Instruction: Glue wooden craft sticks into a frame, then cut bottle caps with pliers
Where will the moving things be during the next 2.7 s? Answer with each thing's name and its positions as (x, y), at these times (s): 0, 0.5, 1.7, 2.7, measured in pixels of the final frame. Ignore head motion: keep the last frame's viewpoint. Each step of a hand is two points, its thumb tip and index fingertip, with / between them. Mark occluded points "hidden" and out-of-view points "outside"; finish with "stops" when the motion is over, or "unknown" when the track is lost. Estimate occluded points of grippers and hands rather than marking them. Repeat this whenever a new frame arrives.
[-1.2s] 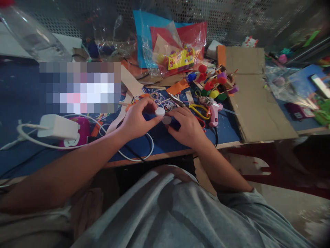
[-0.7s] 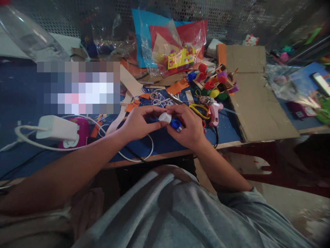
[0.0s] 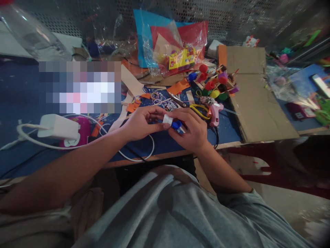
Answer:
white bottle cap: (166, 119) (166, 120) (156, 104) hidden
translucent whitish bottle cap: (170, 121) (170, 121) (161, 104) (158, 115)
pink hot glue gun: (215, 112) (215, 112) (245, 105) (190, 88)
left hand: (173, 133)/(168, 118) (172, 131)/(167, 120) (165, 112)/(155, 102) (159, 120)/(159, 113)
right hand: (170, 124)/(166, 116) (168, 126)/(167, 118) (240, 109)/(235, 109) (181, 94)/(180, 95)

